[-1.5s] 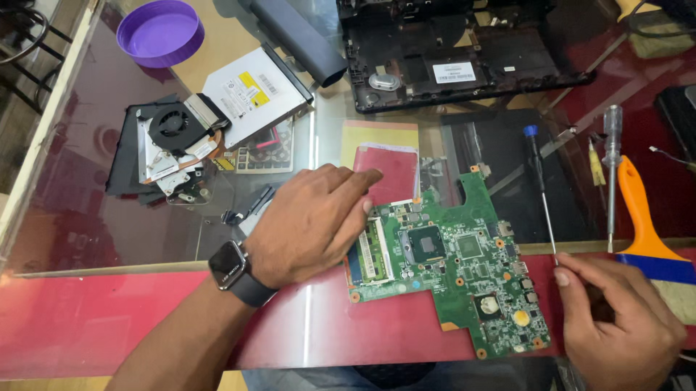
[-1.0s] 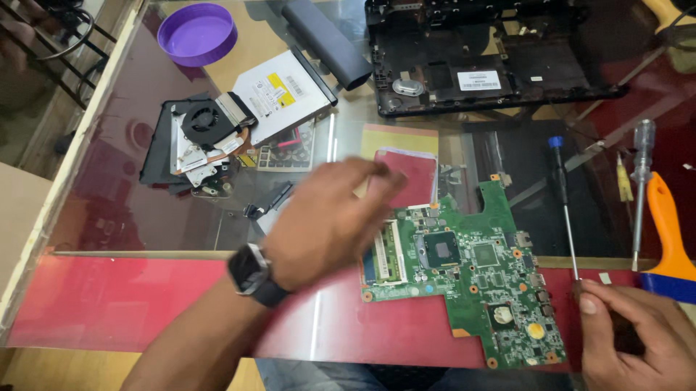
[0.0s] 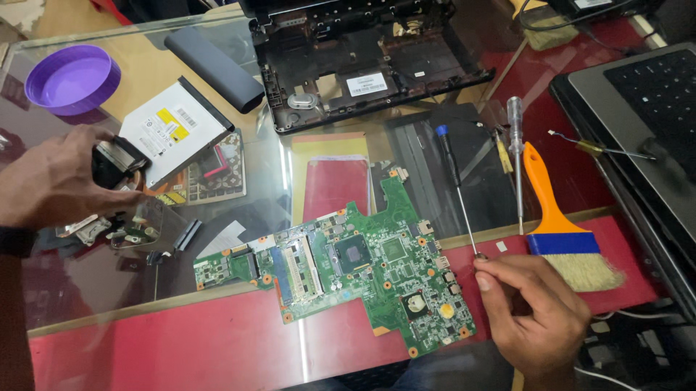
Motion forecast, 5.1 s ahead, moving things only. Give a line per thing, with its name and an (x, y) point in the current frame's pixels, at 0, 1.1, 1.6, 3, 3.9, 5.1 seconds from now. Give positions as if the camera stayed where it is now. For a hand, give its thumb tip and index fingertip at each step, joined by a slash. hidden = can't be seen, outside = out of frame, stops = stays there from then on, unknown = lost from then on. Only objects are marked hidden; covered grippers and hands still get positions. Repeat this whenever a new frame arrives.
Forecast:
black cooling fan with copper heatsink: (112, 168) (402, 239) (394, 231) (401, 214) (361, 215) (309, 175)
left hand: (141, 204)/(111, 149) (389, 177)/(438, 210) (377, 170)/(411, 195) (323, 228)/(360, 192) (313, 190)/(329, 171) (285, 161)/(277, 205)
right hand: (485, 271)/(480, 270) (510, 281)/(505, 263) (424, 196)/(409, 177) (428, 186)/(412, 169) (346, 144)/(340, 151) (450, 372)/(432, 275)

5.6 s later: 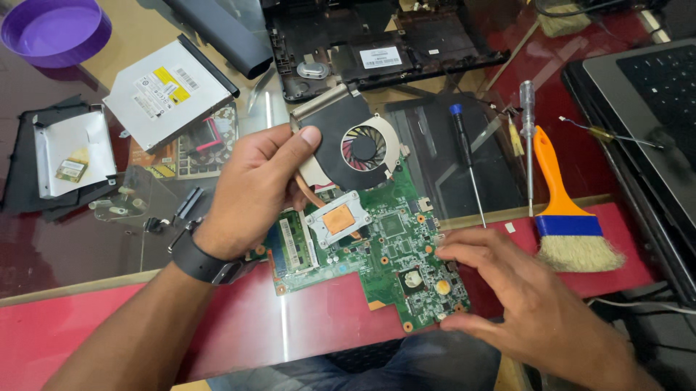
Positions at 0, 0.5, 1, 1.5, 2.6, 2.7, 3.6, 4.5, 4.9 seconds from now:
black cooling fan with copper heatsink: (346, 150) (347, 152) (335, 135) (322, 117) (390, 127) (396, 119) (395, 119) (399, 135) (362, 171)
green laptop motherboard: (372, 248) (364, 245) (363, 246) (357, 251) (357, 251) (357, 251) (362, 248) (389, 254) (391, 257)
left hand: (318, 137)/(302, 182) (323, 143)/(305, 185) (305, 130)/(305, 163) (288, 119)/(291, 156) (280, 116)/(332, 151) (273, 110)/(318, 141) (315, 292)/(330, 187) (346, 291)/(358, 190) (305, 158)/(341, 139)
right hand: (440, 335)/(439, 262) (435, 330)/(446, 276) (444, 326)/(453, 285) (461, 164)/(450, 135) (425, 127)/(412, 107) (436, 120)/(423, 104) (435, 119)/(428, 101) (421, 149)/(387, 149) (397, 163)/(379, 149)

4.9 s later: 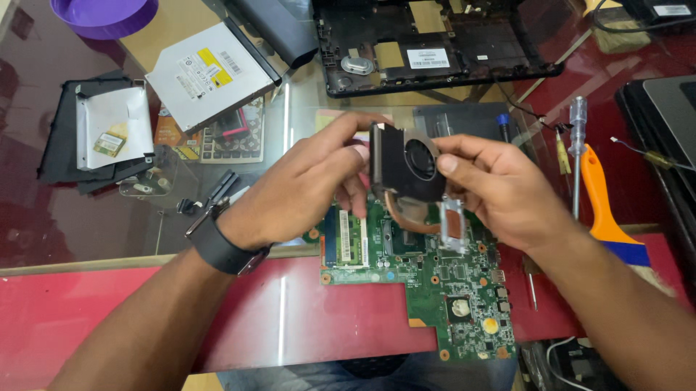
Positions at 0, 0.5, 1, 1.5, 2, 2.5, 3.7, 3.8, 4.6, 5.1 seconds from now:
black cooling fan with copper heatsink: (408, 174) (386, 185) (436, 144) (425, 164) (434, 161) (442, 158) (458, 193) (463, 182) (462, 152) (448, 187)
left hand: (358, 155)/(393, 139) (347, 173)/(381, 160) (365, 127)/(368, 136) (386, 180)/(389, 178) (383, 168)/(395, 137) (385, 168)/(398, 143) (408, 221)/(413, 147) (414, 208)/(407, 133) (426, 235)/(415, 142) (407, 178)/(412, 143)
right hand: (441, 169)/(421, 153) (425, 174)/(409, 153) (473, 153)/(454, 139) (459, 169)/(449, 140) (462, 147)/(454, 119) (472, 140)/(470, 118) (478, 165)/(464, 156) (486, 146)/(465, 139) (493, 134)/(486, 116) (454, 149)/(437, 131)

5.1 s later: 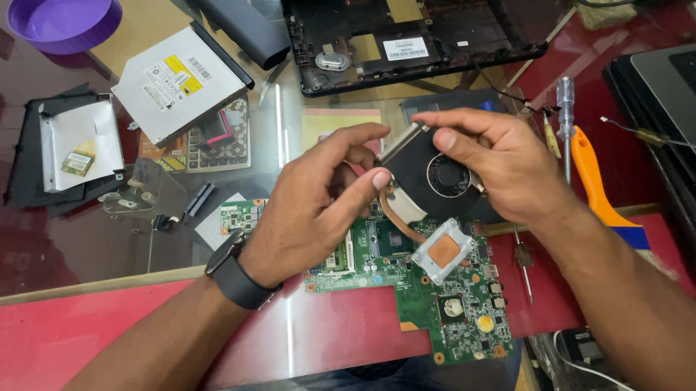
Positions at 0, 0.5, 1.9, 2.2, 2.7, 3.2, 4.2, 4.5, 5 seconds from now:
black cooling fan with copper heatsink: (431, 182) (410, 192) (440, 134) (433, 139) (451, 130) (446, 122) (428, 188) stops
left hand: (384, 178)/(388, 140) (375, 179)/(376, 167) (376, 172)/(410, 194) (378, 179)/(407, 180) (358, 170)/(397, 168) (341, 142)/(371, 145) (387, 213)/(393, 200) (388, 216)/(392, 200) (363, 199)/(383, 192)
right hand: (436, 142)/(419, 124) (440, 123)/(411, 122) (480, 126)/(464, 84) (473, 130)/(455, 82) (500, 124)/(490, 82) (480, 144)/(502, 96) (459, 268)/(410, 150) (452, 251)/(411, 147) (459, 242)/(412, 145)

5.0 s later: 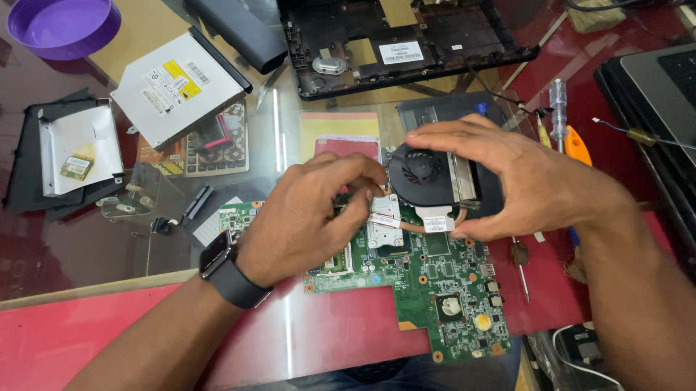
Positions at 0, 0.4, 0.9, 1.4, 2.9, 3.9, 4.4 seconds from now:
black cooling fan with copper heatsink: (426, 185) (439, 175) (429, 193) stops
left hand: (361, 201)/(381, 193) (347, 203)/(378, 178) (357, 210)/(383, 196) (368, 230)/(387, 199) (378, 239)/(397, 203) (398, 267)/(393, 231) (395, 270)/(393, 227)
right hand: (457, 243)/(409, 147) (474, 229)/(423, 141) (469, 247)/(407, 161) (470, 249)/(409, 158) (464, 260)/(410, 160) (451, 238)/(412, 156) (454, 230)/(420, 164)

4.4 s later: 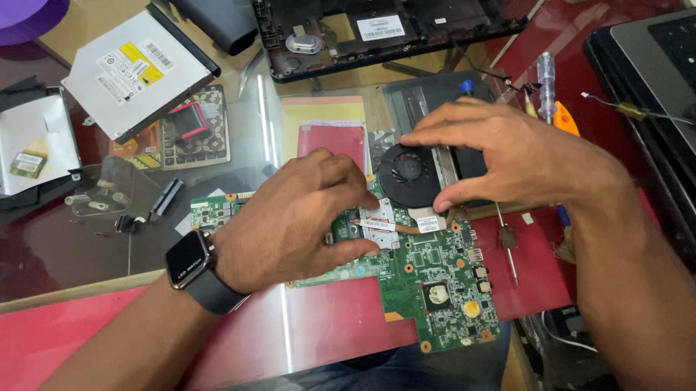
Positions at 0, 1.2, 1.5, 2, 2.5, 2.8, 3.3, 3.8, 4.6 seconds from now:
left hand: (379, 260)/(375, 215) (359, 224)/(351, 221) (357, 223)/(349, 222) (355, 221)/(350, 223) (361, 230)/(354, 224) (358, 229)/(351, 226) (336, 226)/(352, 218) (342, 222)/(349, 222) (336, 225)/(341, 234)
right hand: (440, 216)/(402, 147) (429, 156)/(423, 139) (422, 187)/(416, 149) (420, 191)/(405, 146) (439, 251)/(389, 148) stops

